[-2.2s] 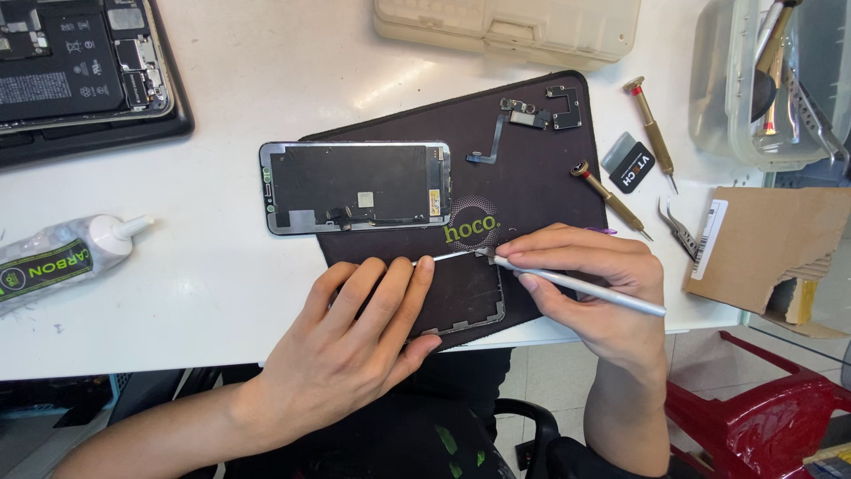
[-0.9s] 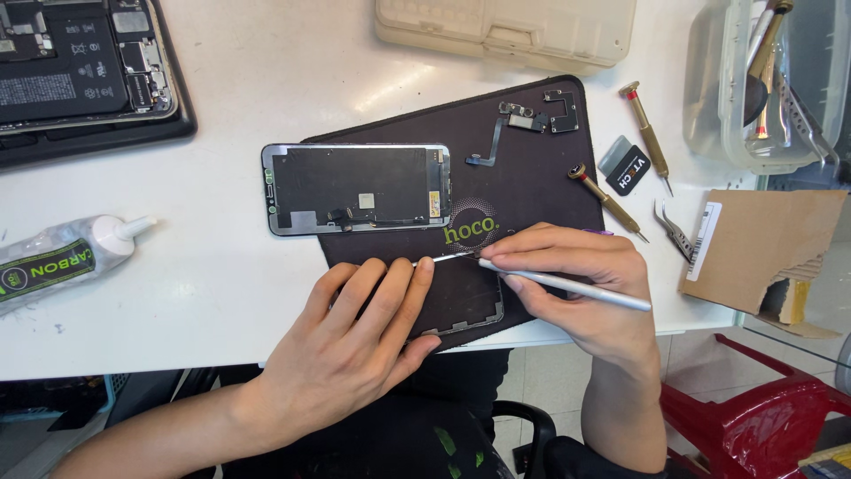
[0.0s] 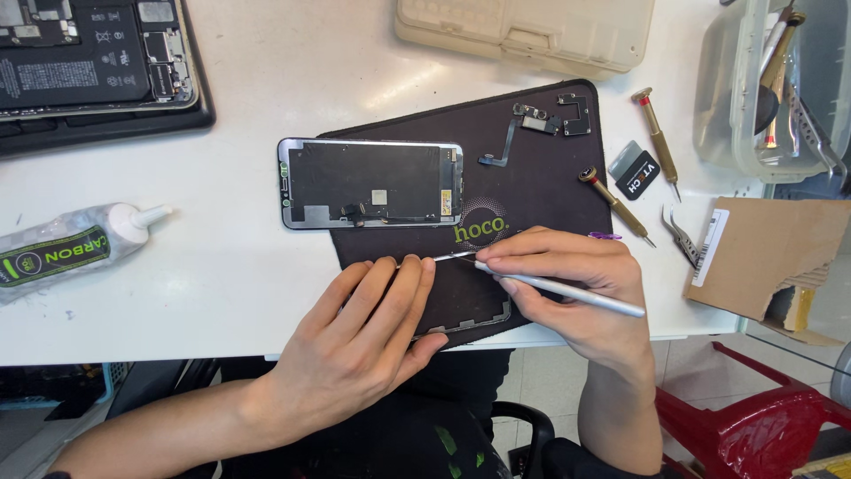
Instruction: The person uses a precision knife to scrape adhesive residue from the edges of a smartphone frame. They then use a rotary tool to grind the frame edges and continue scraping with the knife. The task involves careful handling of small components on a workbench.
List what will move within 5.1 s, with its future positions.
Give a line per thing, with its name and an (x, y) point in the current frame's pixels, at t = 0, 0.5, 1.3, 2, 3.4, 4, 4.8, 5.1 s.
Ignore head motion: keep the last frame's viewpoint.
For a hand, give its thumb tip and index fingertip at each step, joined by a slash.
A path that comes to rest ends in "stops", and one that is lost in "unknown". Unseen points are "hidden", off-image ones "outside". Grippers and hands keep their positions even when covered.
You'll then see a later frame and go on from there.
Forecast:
right hand: (511, 281)/(498, 257) (509, 280)/(496, 256) (502, 289)/(487, 264) (501, 285)/(485, 260) (512, 285)/(500, 261) (515, 289)/(510, 267) (512, 285)/(507, 264) (518, 279)/(515, 261)

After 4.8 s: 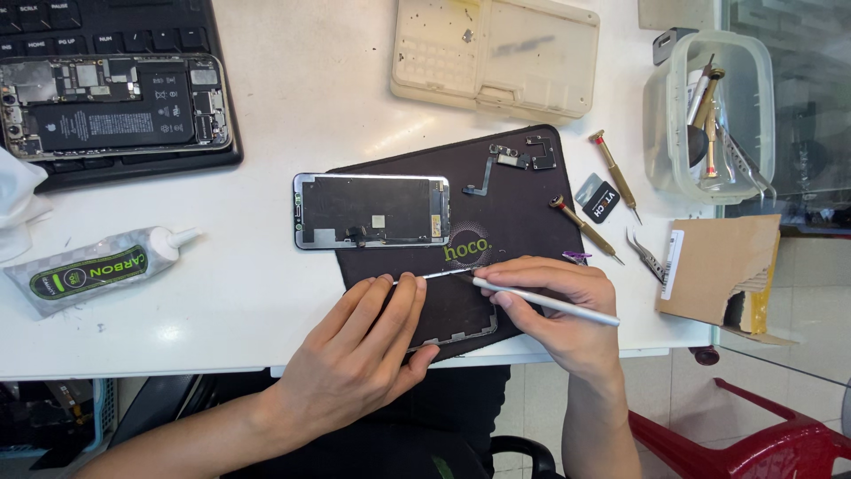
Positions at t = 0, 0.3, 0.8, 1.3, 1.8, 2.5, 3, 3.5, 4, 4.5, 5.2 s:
silver precision knife: (540, 299) (543, 297) (546, 298) (545, 296) (544, 295) (533, 297) (540, 296) (527, 296) (532, 297) (525, 301) (518, 302)
right hand: (497, 294)/(491, 275) (501, 289)/(498, 273) (505, 289)/(501, 272) (505, 290)/(500, 273) (503, 287)/(497, 271) (494, 288)/(489, 271) (494, 288)/(492, 269) (487, 289)/(484, 272) (489, 286)/(485, 269) (482, 290)/(477, 271) (476, 290)/(473, 273)

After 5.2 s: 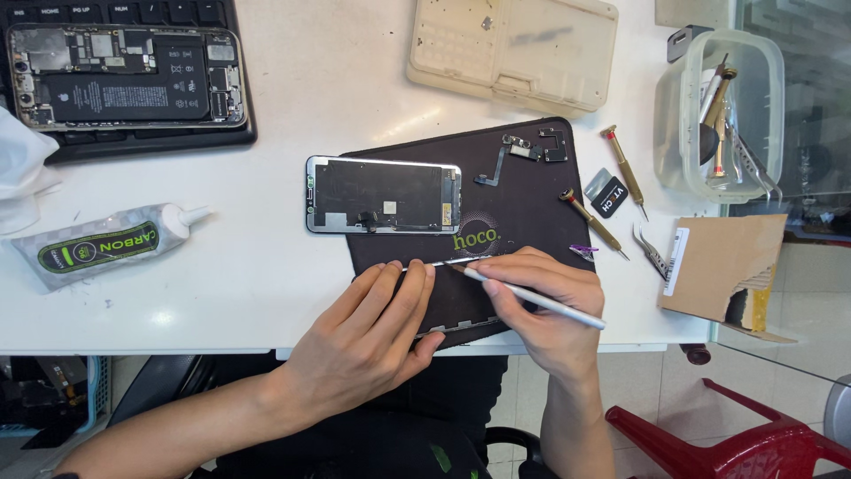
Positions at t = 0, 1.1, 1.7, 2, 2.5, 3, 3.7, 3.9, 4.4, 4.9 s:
silver precision knife: (528, 295) (532, 294) (514, 294) (513, 295) (521, 295) (520, 295) (508, 297) (516, 295) (517, 294) (524, 293)
left hand: (437, 338)/(421, 271) (435, 339)/(415, 271) (432, 343)/(404, 275) stops
right hand: (487, 282)/(484, 265) (485, 280)/(482, 262) (473, 280)/(471, 264) (471, 283)/(470, 264) (474, 280)/(472, 264) (479, 291)/(478, 269) (468, 293)/(465, 273) (473, 289)/(471, 268) (476, 288)/(474, 268) (485, 282)/(482, 263)

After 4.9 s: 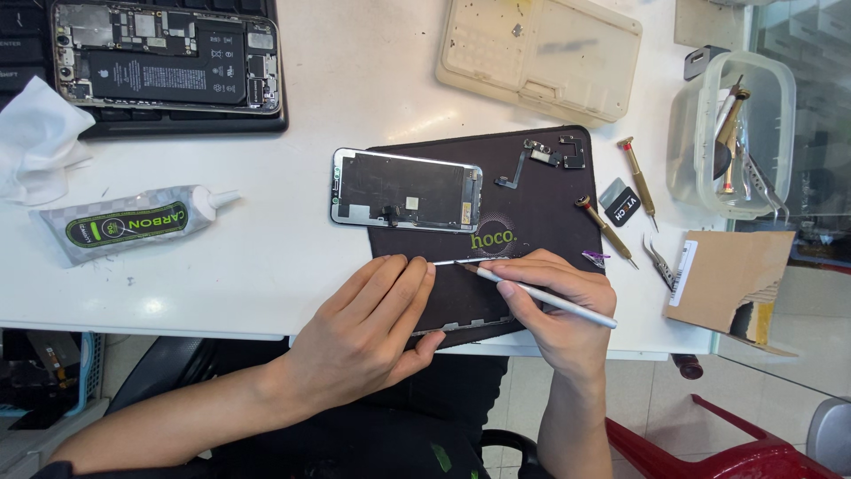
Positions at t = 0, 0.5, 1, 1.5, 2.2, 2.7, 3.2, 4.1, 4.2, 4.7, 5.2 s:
silver precision knife: (540, 295) (532, 297) (532, 297) (539, 296) (520, 299) (532, 296) (528, 299) (530, 300) (535, 302) (521, 311) (539, 310)
left hand: (438, 341)/(423, 274) (436, 338)/(423, 272) (437, 338)/(423, 271) (436, 339)/(423, 271) (434, 338)/(423, 273) (436, 341)/(420, 273) (426, 344)/(407, 273) (422, 355)/(409, 283) (421, 354)/(408, 281) (423, 345)/(415, 273) (424, 345)/(415, 276)
right hand: (502, 283)/(500, 264) (494, 282)/(492, 265) (491, 281)/(491, 265) (492, 279)/(491, 263) (483, 285)/(483, 268) (486, 282)/(485, 265) (482, 285)/(484, 266) (482, 286)/(482, 267) (485, 286)/(486, 267) (480, 286)/(480, 268) (489, 280)/(490, 262)

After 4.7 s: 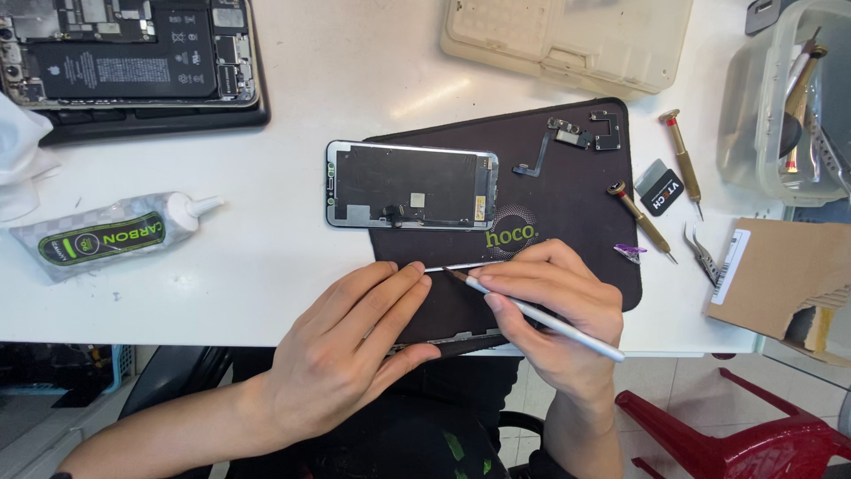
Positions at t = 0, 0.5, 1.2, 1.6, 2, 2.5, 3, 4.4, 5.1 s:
silver precision knife: (537, 314) (558, 312) (564, 313) (544, 318) (571, 283) (367, 233) (617, 265) stops
thin smartphone bezel frame: (448, 306) (449, 304) (450, 301) (447, 306) (438, 314) (272, 315) (144, 416) (144, 416) hidden
left hand: (429, 360)/(418, 283) (430, 359)/(418, 285) (431, 355)/(419, 284) (429, 360)/(416, 283) (418, 360)/(410, 288) (260, 350)/(220, 300) (338, 414)/(321, 369) (414, 433)/(424, 394) (416, 475)/(414, 470)
right hand: (492, 295)/(492, 275) (502, 288)/(504, 269) (510, 289)/(513, 267) (495, 301)/(500, 278) (569, 267)/(558, 240) (438, 267)/(406, 246) (499, 154)/(499, 140) (507, 303)/(503, 292) (524, 82)/(540, 90)

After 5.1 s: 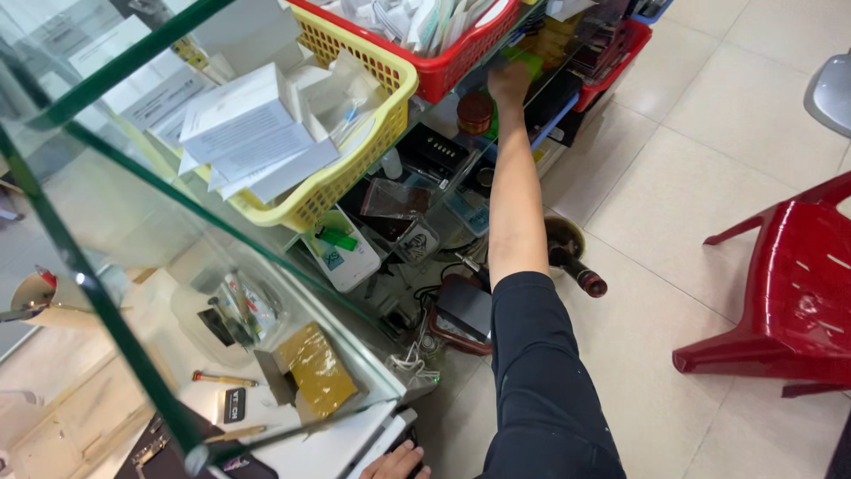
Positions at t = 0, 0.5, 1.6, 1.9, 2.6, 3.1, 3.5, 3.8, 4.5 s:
thin smartphone bezel frame: hidden hidden (324, 248) (431, 232) (450, 273) (459, 279) (464, 277) stops
gray rotary tool with blue switch: hidden hidden (538, 328) (521, 325) (537, 332) (541, 346) stops
right hand: (485, 58)/(503, 63) (488, 53)/(501, 63) (534, 326)/(531, 269) (514, 325)/(533, 274) (523, 341)/(554, 277) (529, 356)/(553, 289) (531, 352)/(559, 286) stops

